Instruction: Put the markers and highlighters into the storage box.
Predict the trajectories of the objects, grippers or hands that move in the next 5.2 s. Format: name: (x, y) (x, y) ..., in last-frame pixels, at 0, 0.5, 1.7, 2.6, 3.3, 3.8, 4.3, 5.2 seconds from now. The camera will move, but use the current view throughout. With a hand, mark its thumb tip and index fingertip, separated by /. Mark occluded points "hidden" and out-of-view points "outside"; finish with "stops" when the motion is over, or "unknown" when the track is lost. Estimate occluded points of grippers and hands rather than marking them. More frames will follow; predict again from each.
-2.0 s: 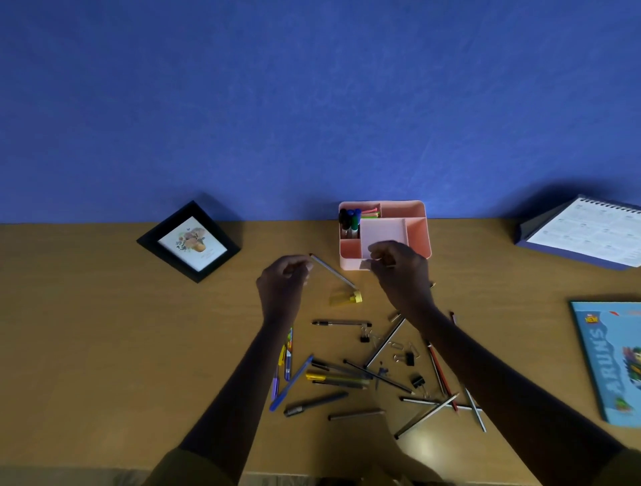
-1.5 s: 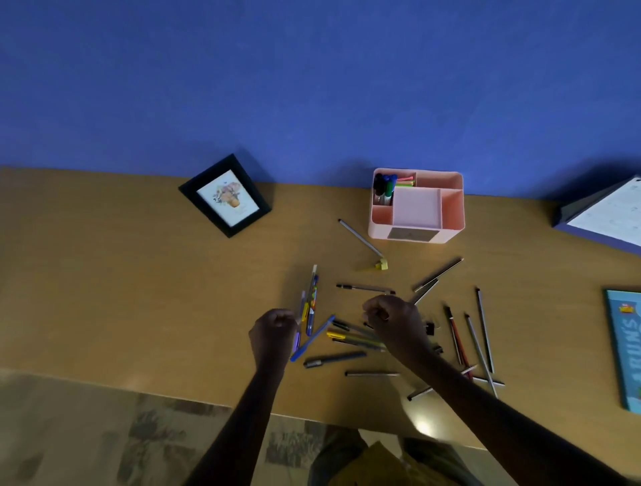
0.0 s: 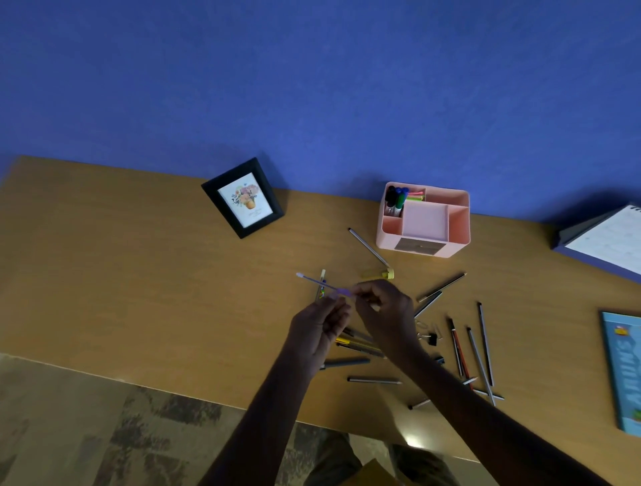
purple-capped ballpoint pen: (324, 285) (411, 212) hidden (404, 208) stops
blue ballpoint pen: (319, 339) (319, 339) (323, 333) (384, 255) (398, 204) hidden hidden hidden
yellow-capped ballpoint pen: (322, 281) (322, 281) (322, 281) (322, 281) (322, 281) (323, 286) (323, 268) (361, 251)
left hand: (337, 297)/(343, 301) (308, 348)/(302, 338) (305, 346)/(307, 340) (367, 246)/(359, 241) (327, 316)/(311, 309) (327, 312)/(315, 309) (322, 291)/(317, 291) (347, 233)/(342, 231)
right hand: (359, 298)/(355, 291) (432, 202)/(430, 198) (403, 221)/(404, 214) (376, 239)/(372, 222) (402, 199)/(397, 196) (395, 206)/(393, 201) (396, 207)/(392, 202) (356, 238)/(350, 220)

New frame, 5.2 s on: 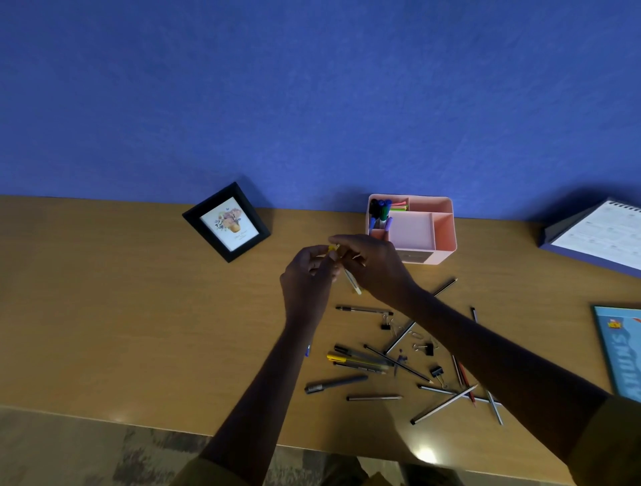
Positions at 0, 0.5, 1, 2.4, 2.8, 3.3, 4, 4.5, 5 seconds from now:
yellow-capped ballpoint pen: (347, 271) (332, 280) (325, 287) (385, 219) (385, 227) (371, 229) stops
multicolored patterned pen: (307, 351) (307, 351) (307, 351) (307, 351) (307, 351) (313, 303) (342, 273) (396, 238) (392, 229)
left hand: (331, 253)/(327, 251) (305, 286)/(309, 278) (318, 276)/(308, 289) (336, 261)/(335, 261) (323, 307)/(310, 303) (317, 312)/(312, 308) (335, 270)/(334, 274) (363, 261)/(366, 262) (377, 264)/(379, 264)
right hand: (341, 257)/(333, 239) (376, 257)/(375, 253) (341, 289)/(336, 284) (392, 200)/(392, 191) (391, 216)/(391, 209) (382, 217)/(381, 218) (356, 265)/(356, 257) (395, 240)/(393, 235) (396, 226)/(392, 227)

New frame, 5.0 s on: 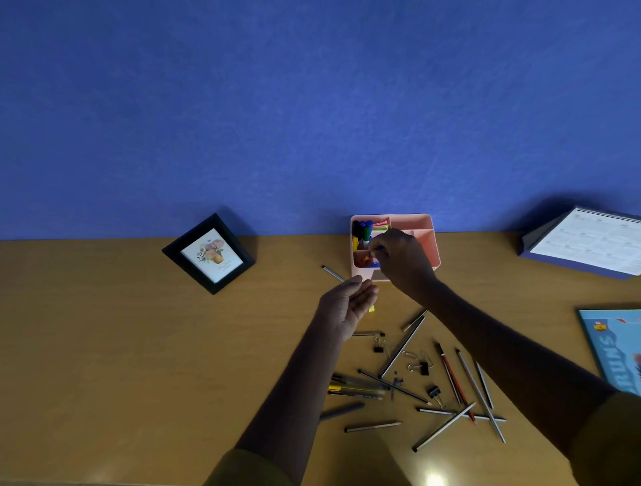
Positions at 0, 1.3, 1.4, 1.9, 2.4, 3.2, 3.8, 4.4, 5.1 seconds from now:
multicolored patterned pen: (373, 252) (361, 249) (360, 248) (364, 248) (364, 248) (364, 248) hidden hidden hidden
clear pen with dark ends: (364, 334) (364, 334) (364, 334) (364, 334) (357, 332) (354, 276) (368, 249) (366, 249) hidden
yellow-capped ballpoint pen: (355, 390) (355, 390) (355, 390) (355, 390) (355, 390) (355, 390) (370, 404) (378, 348) (391, 266)
left hand: (363, 286)/(365, 285) (366, 280)/(368, 276) (362, 281)/(365, 278) (341, 329)/(337, 317) (333, 336)/(334, 332) (330, 267)/(326, 261) (355, 242)/(353, 234) (357, 247)/(350, 238) (326, 363)/(321, 357)
right hand: (378, 247)/(375, 248) (368, 246)/(363, 237) (367, 246)/(360, 233) (384, 261)/(384, 251) (391, 341)/(384, 336) (335, 410)/(332, 400) (337, 405)/(336, 397) (340, 402)/(333, 393) (392, 240)/(389, 231)

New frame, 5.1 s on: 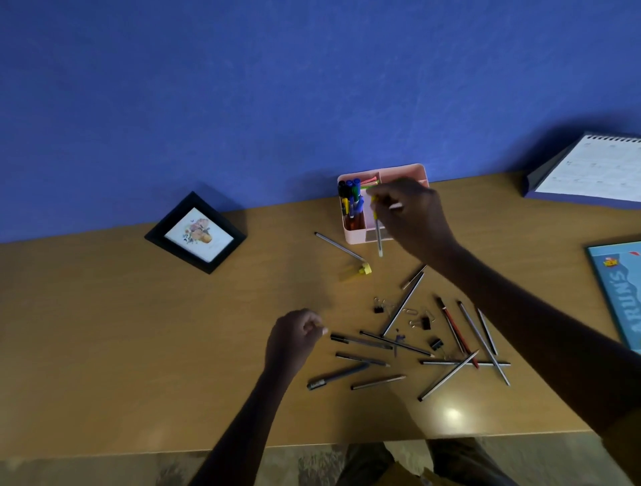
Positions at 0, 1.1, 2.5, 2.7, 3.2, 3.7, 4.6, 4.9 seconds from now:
yellow-capped ballpoint pen: (378, 226) (360, 211) (348, 215) stops
thick gray pen: (339, 375) (332, 379) (335, 214) (344, 218) (350, 220) (345, 221) stops
black-capped ballpoint pen: (362, 342) (362, 342) hidden hidden (328, 320) (384, 252) (361, 210) (359, 210)
left hand: (325, 329)/(320, 324) (316, 389)/(313, 383) (318, 201)/(313, 195) (332, 203)/(328, 197) (345, 217)/(343, 212) (337, 216)/(330, 208) (333, 275)/(332, 269) (338, 274)/(337, 268)
right hand: (377, 198)/(374, 189) (363, 205)/(367, 200) (354, 358)/(346, 349) (342, 343)/(334, 335) (328, 319)/(326, 310) (383, 227)/(385, 217) (359, 203)/(365, 197) (360, 208)/(361, 197)

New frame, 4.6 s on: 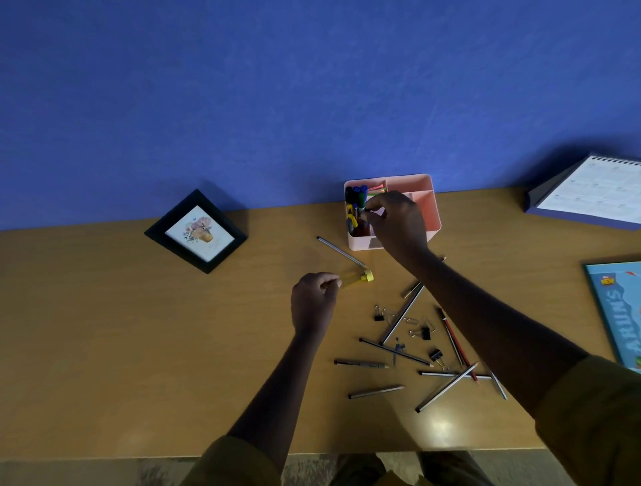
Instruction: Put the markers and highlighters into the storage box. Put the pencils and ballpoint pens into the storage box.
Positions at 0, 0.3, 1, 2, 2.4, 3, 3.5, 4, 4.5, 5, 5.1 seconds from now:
small yellow tape roll: (368, 276) (368, 276) (366, 277) (419, 233) (413, 226) (410, 218) stops
silver and black striped pencil: (403, 315) (403, 315) (403, 315) (403, 315) (403, 315) (403, 315) (403, 315) (403, 315) (427, 292) (442, 287) (451, 280)
left hand: (336, 281)/(335, 275) (342, 280)/(340, 274) (353, 287)/(351, 271) (398, 234)/(400, 217) (406, 238)/(411, 219) (406, 227)/(413, 218) (406, 229)/(411, 216) (413, 285)/(412, 287) (420, 300)/(410, 298) (434, 295)/(425, 301) (444, 288)/(435, 292)
right hand: (367, 210)/(373, 204) (368, 215)/(370, 204) (374, 282)/(369, 281) (417, 237)/(420, 224) (407, 228)/(416, 213) (407, 219)/(414, 205) (413, 222)/(426, 202) (448, 276)/(446, 272) (444, 290)/(442, 287) (448, 283)/(451, 281) (455, 275)/(457, 272)

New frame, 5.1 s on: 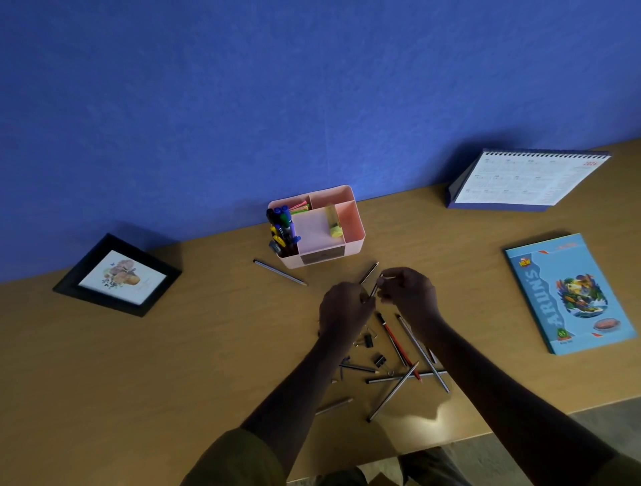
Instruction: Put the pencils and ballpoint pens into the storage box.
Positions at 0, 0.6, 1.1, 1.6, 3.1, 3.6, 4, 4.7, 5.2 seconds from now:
silver and black striped pencil: (376, 288) (390, 207) (350, 205) (352, 204) (348, 214) stops
dark gray striped pencil: (369, 274) (369, 274) (370, 268) (373, 264) (352, 206) (354, 202) stops
silver pencil with black end: (279, 272) (279, 272) (279, 272) (279, 272) (279, 272) (279, 272) (278, 268) (269, 290) (319, 245)
left hand: (373, 296)/(366, 300) (352, 272)/(352, 268) (360, 272)/(357, 265) (369, 268)/(364, 261) (324, 272)/(324, 271) (303, 275)/(299, 288) (302, 282)/(297, 289) (265, 322)/(262, 318) (296, 249)/(292, 234)
right hand: (381, 282)/(384, 278) (421, 173)/(424, 173) (368, 184)/(367, 183) (369, 183)/(376, 176) (361, 199)/(355, 202) (364, 196)/(363, 200) (362, 199)/(369, 205) (431, 335)/(433, 340) (438, 341)/(442, 338)

